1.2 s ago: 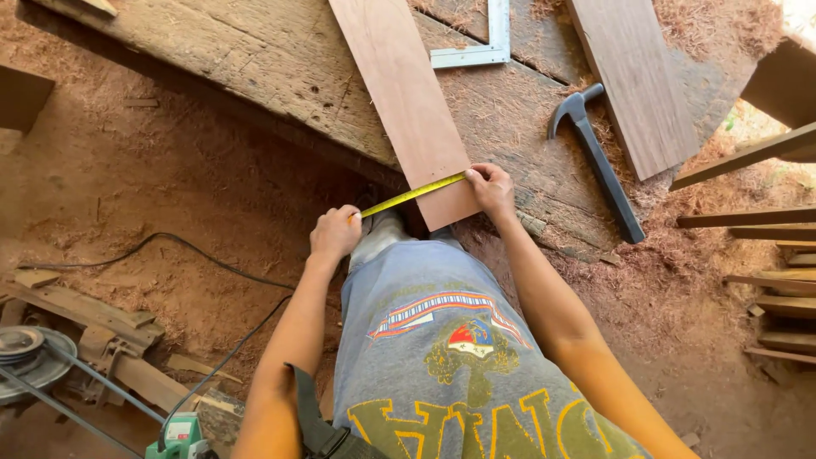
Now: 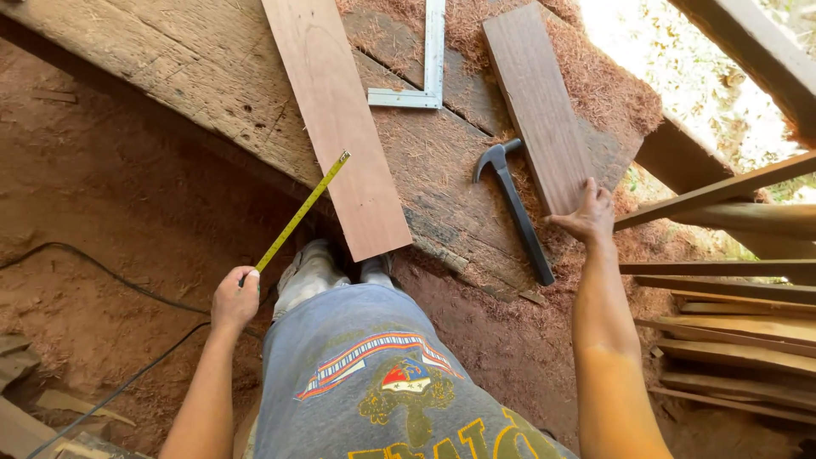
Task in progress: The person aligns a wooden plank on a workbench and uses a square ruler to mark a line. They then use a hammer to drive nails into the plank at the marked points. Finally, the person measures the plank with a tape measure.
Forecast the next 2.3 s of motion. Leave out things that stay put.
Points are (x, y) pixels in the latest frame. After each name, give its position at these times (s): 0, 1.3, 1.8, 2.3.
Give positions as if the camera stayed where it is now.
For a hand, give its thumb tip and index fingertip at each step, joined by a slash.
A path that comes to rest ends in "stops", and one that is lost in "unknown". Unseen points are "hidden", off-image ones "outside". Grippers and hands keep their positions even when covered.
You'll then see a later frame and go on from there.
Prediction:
tape measure with yellow blade: (251, 274) (322, 232) (391, 240) (410, 303)
short dark brown wooden plank: (538, 110) (429, 135) (448, 113) (448, 113)
left hand: (255, 272)/(253, 270) (325, 228)/(327, 226) (407, 243)/(404, 244) (425, 308)/(422, 305)
right hand: (544, 222)/(592, 178) (452, 272)/(487, 266) (328, 430)/(328, 436) outside

